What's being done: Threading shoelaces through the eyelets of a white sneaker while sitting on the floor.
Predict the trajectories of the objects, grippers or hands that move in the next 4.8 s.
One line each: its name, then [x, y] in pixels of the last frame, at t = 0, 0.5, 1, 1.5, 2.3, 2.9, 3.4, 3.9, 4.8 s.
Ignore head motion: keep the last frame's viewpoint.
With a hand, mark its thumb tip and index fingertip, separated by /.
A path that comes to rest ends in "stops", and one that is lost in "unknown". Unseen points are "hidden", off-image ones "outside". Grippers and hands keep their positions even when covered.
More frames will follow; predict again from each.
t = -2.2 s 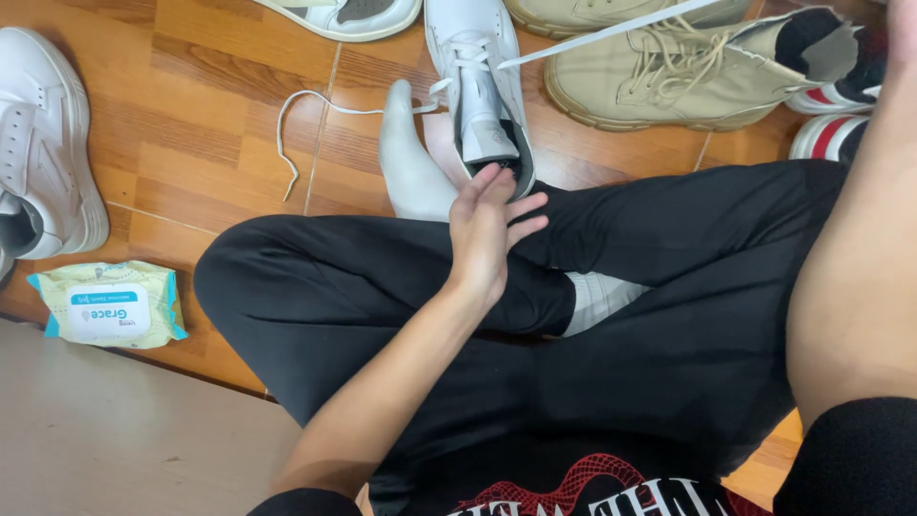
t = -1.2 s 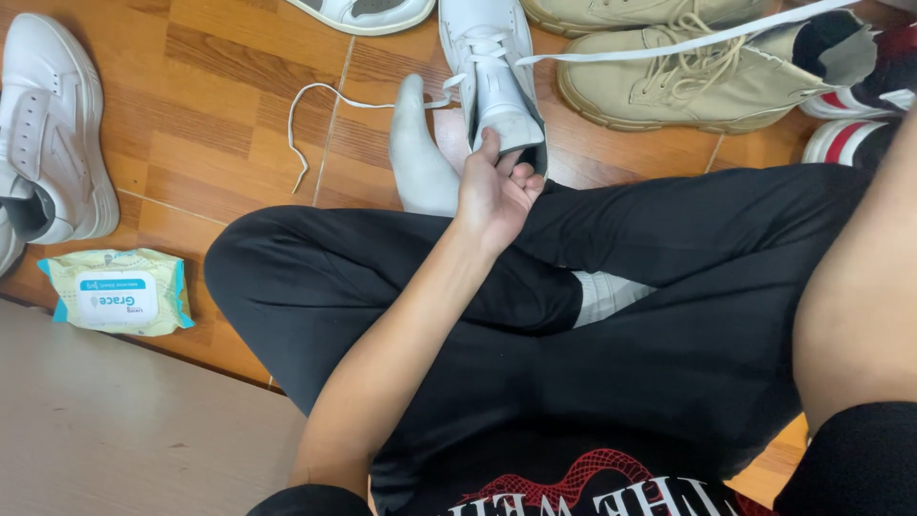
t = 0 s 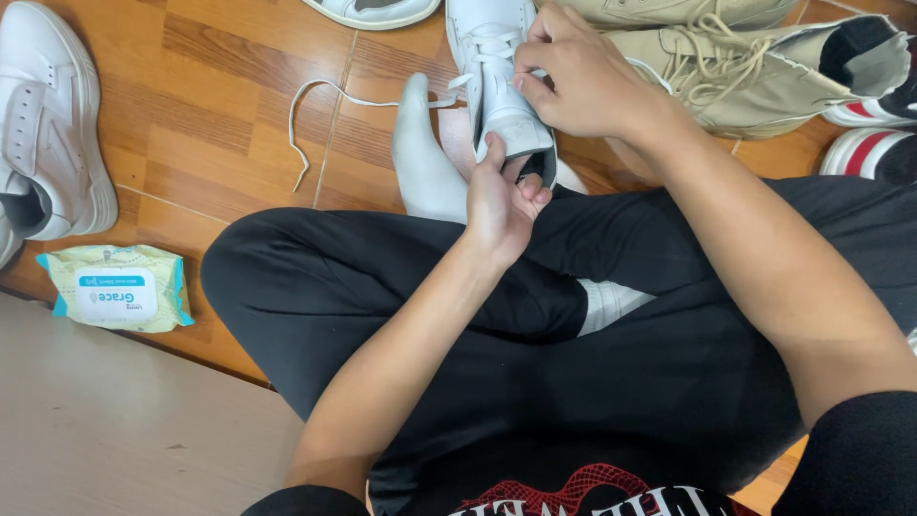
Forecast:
white sneaker with dark lining: [499, 79] [499, 80] [497, 80] [500, 75] [500, 72] [499, 71] [499, 74] [499, 76] [498, 58]
left hand: [493, 131]/[520, 130] [486, 128]/[519, 135] [495, 136]/[499, 132] [490, 103]/[528, 110] [488, 103]/[525, 109] [486, 104]/[523, 107] [486, 97]/[508, 101] [498, 100]/[506, 97] [497, 92]/[501, 108]
right hand: [521, 79]/[525, 81] [516, 72]/[518, 82] [519, 72]/[520, 67] [517, 60]/[514, 58] [527, 71]/[523, 72] [524, 71]/[519, 74] stops

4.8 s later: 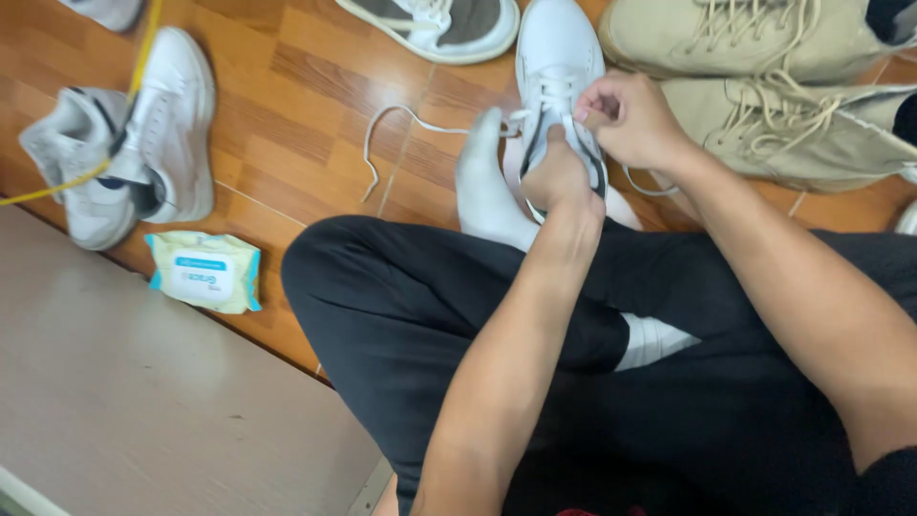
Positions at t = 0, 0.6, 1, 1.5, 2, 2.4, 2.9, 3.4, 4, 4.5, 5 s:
white sneaker with dark lining: [560, 97] [562, 109] stops
left hand: [557, 128]/[559, 143] [565, 108]/[554, 155] [547, 182]/[538, 189] [566, 148]/[555, 124] [551, 139]/[554, 121] [583, 185]/[553, 121] [537, 186]/[553, 128] [522, 177]/[552, 117] [532, 177]/[547, 119] [562, 169]/[548, 126] [547, 127]/[550, 126]
right hand: [582, 113]/[577, 117] [574, 116]/[570, 114] [568, 120]/[565, 118] [571, 120]/[567, 120] [573, 125]/[571, 128] [575, 123]/[573, 128] [575, 115]/[568, 117] [564, 111]/[563, 102] [560, 121]/[561, 110] [560, 126]/[560, 117] [559, 127]/[562, 121]

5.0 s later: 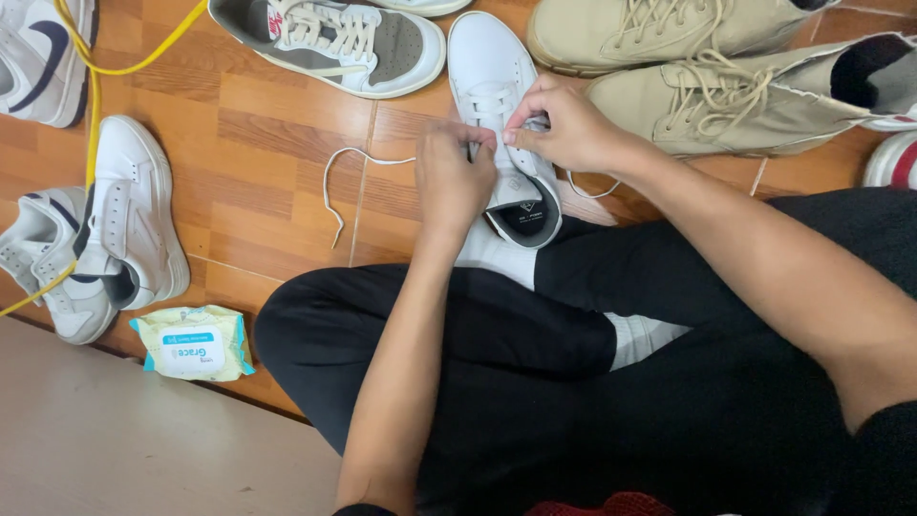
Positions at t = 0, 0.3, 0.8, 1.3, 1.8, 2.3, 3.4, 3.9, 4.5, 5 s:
white flat shoelace: [496, 123] [495, 124] [494, 125] [493, 128] [492, 137] [484, 137] [467, 137] [463, 143] [460, 152] [454, 156]
left hand: [489, 143]/[492, 141] [488, 147]/[489, 141] [486, 144]/[490, 149] [471, 147]/[477, 147] [454, 141]/[457, 138] [363, 145]/[375, 139] [216, 163]/[220, 163] [90, 239]/[100, 238] [103, 300]/[108, 290] [101, 350]/[106, 341]
right hand: [504, 138]/[506, 131] [504, 140]/[504, 134] [510, 136]/[512, 142] [523, 143]/[527, 145] [538, 130]/[555, 149] [561, 109]/[566, 135] [564, 94]/[578, 96] [539, 130]/[545, 127] [528, 126]/[513, 130] [529, 134]/[512, 123]

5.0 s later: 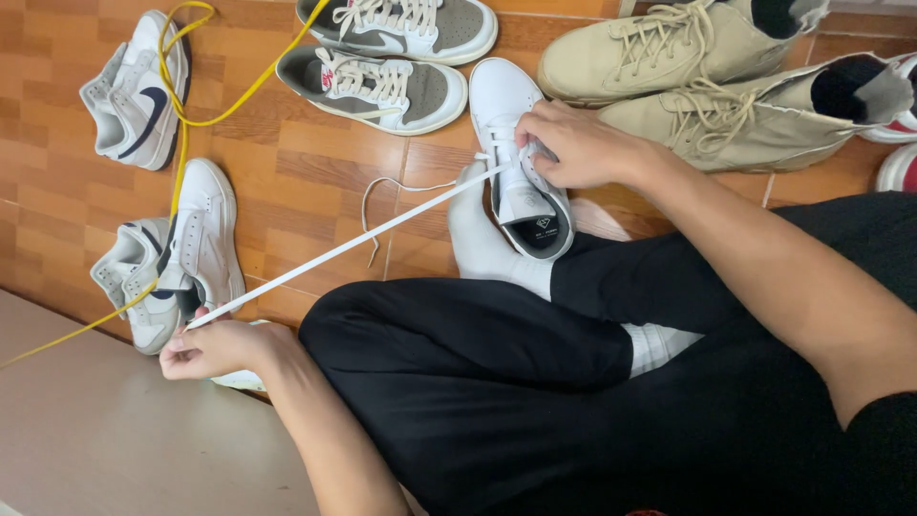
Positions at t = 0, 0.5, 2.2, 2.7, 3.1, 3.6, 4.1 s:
white flat shoelace: [473, 181] [480, 184] hidden hidden hidden [503, 147] [499, 153]
left hand: [174, 347]/[178, 340] [107, 426]/[126, 413] [489, 147]/[479, 147] [488, 169]/[478, 184] [488, 167]/[477, 181] [477, 174]/[477, 185] [477, 176]/[477, 183]

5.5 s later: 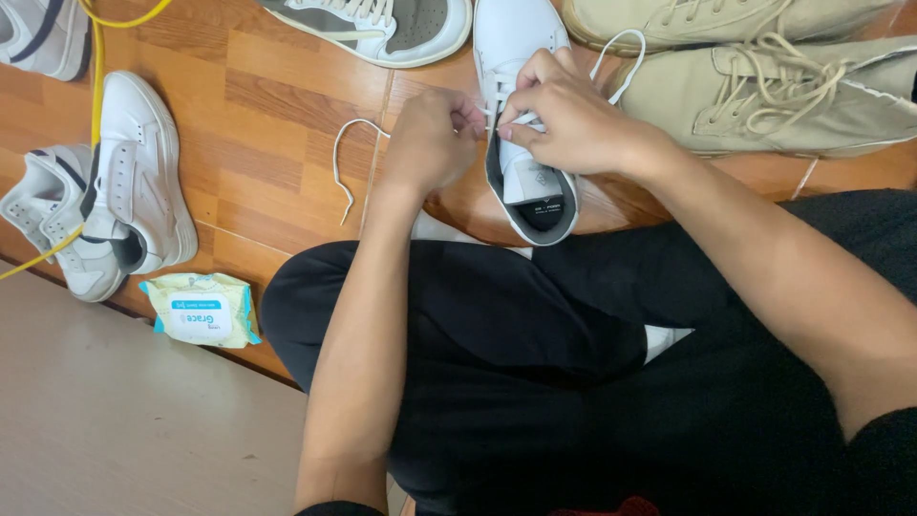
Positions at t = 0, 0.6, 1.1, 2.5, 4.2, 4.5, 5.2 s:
white sneaker with dark lining: [524, 115] [527, 117] [502, 118] [506, 105] [531, 106] stops
white flat shoelace: [502, 112] [499, 109] [485, 114] [465, 106] [428, 120] [427, 122] [430, 138]
left hand: [473, 126]/[476, 138] [476, 130]/[486, 140] [443, 117]/[435, 131] [238, 61]/[254, 70] outside outside [39, 284]/[30, 296]
right hand: [502, 133]/[504, 135] [506, 126]/[508, 128] [516, 110]/[527, 119] [542, 88]/[540, 91] [499, 153]/[511, 120] [504, 156]/[512, 118] [507, 154]/[507, 124]

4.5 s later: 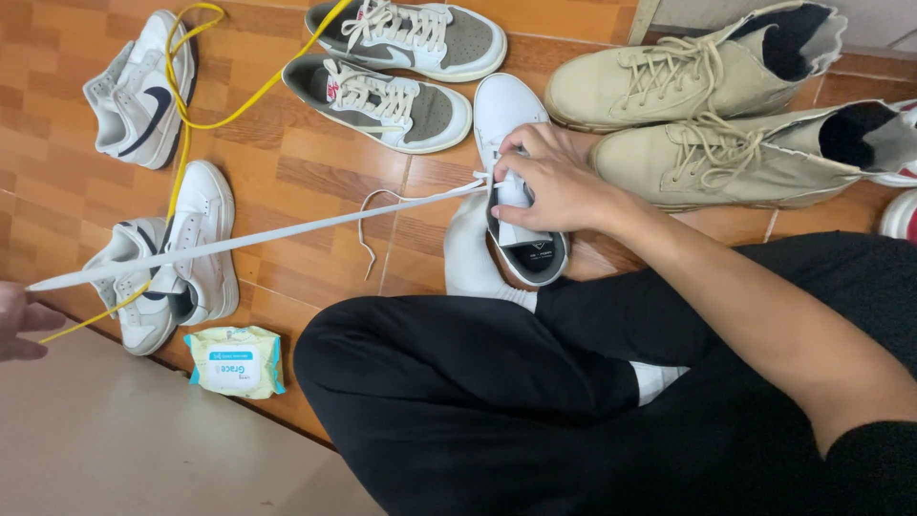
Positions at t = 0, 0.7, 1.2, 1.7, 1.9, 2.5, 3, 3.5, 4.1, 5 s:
white flat shoelace: [441, 196] [440, 207] [475, 187] [483, 179] [475, 168] [419, 190] [445, 231] [445, 231] [467, 192] [335, 375]
left hand: [49, 326]/[63, 312] [117, 326]/[107, 337] [447, 171]/[455, 166] [479, 183]/[481, 182] [470, 159]/[475, 171] [141, 253]/[210, 264] outside/[38, 428] [425, 215]/[423, 208] [462, 188]/[470, 192] [144, 505]/[250, 428]
right hand: [497, 216]/[502, 186] [499, 214]/[499, 191] [530, 204]/[532, 169] [532, 212]/[528, 171] [531, 213]/[525, 171] [532, 223]/[531, 183] [551, 253]/[543, 214] [546, 258]/[540, 217] [538, 257]/[535, 217] [538, 255]/[533, 221]

